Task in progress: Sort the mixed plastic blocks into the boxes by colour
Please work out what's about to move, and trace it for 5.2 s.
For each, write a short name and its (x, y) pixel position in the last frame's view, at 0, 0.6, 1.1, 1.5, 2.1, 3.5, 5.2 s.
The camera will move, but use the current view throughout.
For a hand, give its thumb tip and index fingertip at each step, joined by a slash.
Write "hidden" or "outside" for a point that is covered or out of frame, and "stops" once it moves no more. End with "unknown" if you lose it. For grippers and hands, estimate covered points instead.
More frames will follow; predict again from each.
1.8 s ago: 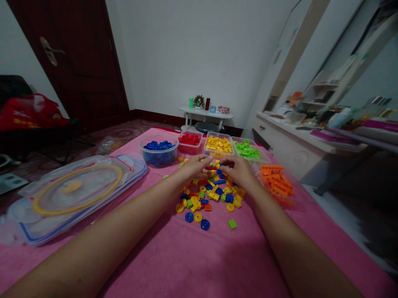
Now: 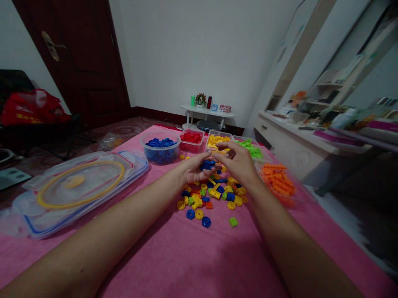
bunch of green blocks: hidden hidden hidden hidden hidden (205, 164) (214, 155)
left hand: (213, 153)/(218, 159) (183, 138)/(184, 137) (204, 183)/(213, 174) (194, 180)/(193, 176) (176, 170)/(178, 170) (213, 153)/(215, 161) (216, 155)/(221, 149)
right hand: (214, 154)/(216, 147) (219, 161)/(218, 159) (223, 175)/(220, 172) (215, 178)/(208, 174) (206, 181)/(201, 178) (217, 158)/(217, 158) (218, 152)/(203, 159)

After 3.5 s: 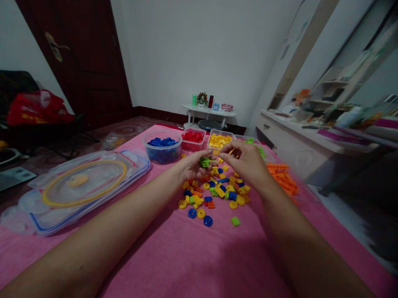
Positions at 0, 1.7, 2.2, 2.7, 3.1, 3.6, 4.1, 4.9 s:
bunch of green blocks: (206, 163) (216, 154) (246, 153) hidden hidden hidden hidden hidden
left hand: (215, 152)/(216, 160) (218, 154)/(223, 148) (208, 149)/(212, 150) (201, 155)/(206, 153) (204, 159)/(209, 157) (195, 166)/(196, 166) (193, 176)/(197, 172) (207, 157)/(207, 155)
right hand: (219, 157)/(219, 157) (219, 151)/(204, 158) (247, 145)/(242, 144) unknown

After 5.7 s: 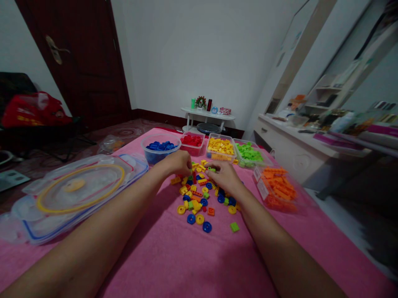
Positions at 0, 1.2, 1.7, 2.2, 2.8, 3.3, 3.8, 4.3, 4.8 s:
bunch of green blocks: (212, 169) (209, 164) (244, 152) hidden hidden hidden hidden hidden hidden
bunch of red blocks: hidden hidden hidden hidden hidden hidden (203, 165) (196, 135) hidden
left hand: (188, 173)/(190, 172) (207, 164)/(208, 161) (195, 156)/(198, 155) (193, 168)/(199, 160) (193, 163)/(198, 162) (196, 181)/(199, 178) (205, 154)/(209, 161) (201, 130)/(202, 130) (204, 144)/(207, 144)
right hand: (208, 172)/(203, 167) (212, 160)/(208, 162) (235, 144)/(236, 145) (243, 138)/(243, 142) (203, 177)/(200, 178) (212, 171)/(211, 172) (209, 154)/(208, 152) (231, 148)/(229, 146) (209, 177)/(202, 177)

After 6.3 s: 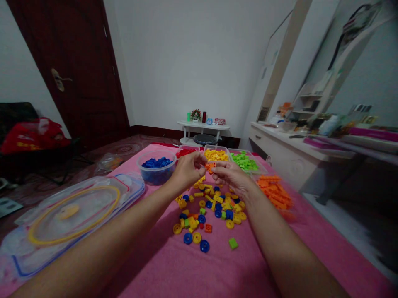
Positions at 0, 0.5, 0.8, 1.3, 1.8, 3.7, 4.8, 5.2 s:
bunch of long orange blocks: (211, 167) (225, 169) (265, 169) hidden hidden hidden hidden hidden
left hand: (204, 168)/(206, 163) (214, 178)/(220, 165) (205, 174)/(209, 170) (174, 190)/(178, 189) (176, 193)/(181, 191) (200, 217)/(207, 216) unknown
right hand: (211, 170)/(208, 164) (218, 174)/(215, 173) (259, 172)/(261, 169) (213, 202)/(207, 199) (203, 208)/(199, 207) (260, 169)/(264, 164) (222, 177)/(223, 176) (221, 179)/(221, 178)

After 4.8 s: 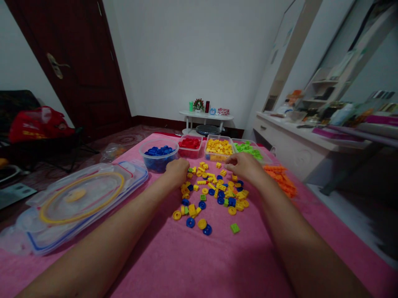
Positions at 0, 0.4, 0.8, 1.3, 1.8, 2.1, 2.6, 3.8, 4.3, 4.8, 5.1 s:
square green block: (234, 228) (234, 228) (234, 228) (234, 228) (234, 228) (234, 228) (234, 228) (235, 228) (222, 223) stops
right hand: (226, 166)/(226, 165) (225, 168)/(224, 166) (227, 169)/(226, 171) (234, 191)/(232, 188) (238, 192)/(238, 187) (233, 191)/(231, 186) (215, 171)/(213, 169) (255, 148)/(255, 149) (241, 172)/(239, 171) (239, 188)/(236, 184) (224, 186)/(219, 181)

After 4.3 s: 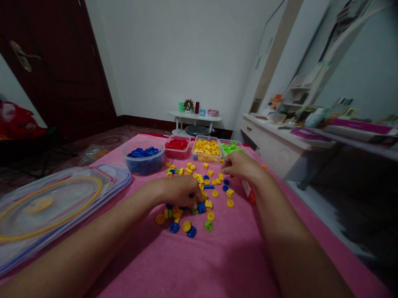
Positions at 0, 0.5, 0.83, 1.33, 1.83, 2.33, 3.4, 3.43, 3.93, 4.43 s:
bunch of blue blocks: hidden hidden hidden (206, 170) (182, 165) hidden hidden hidden hidden hidden
right hand: (226, 172)/(224, 171) (224, 188)/(221, 183) (210, 186)/(205, 182) (206, 174)/(208, 176) (199, 162)/(199, 163) (213, 160)/(213, 161) (205, 173)/(203, 171) (205, 173)/(203, 172) (209, 172)/(208, 170) (193, 159)/(192, 157)

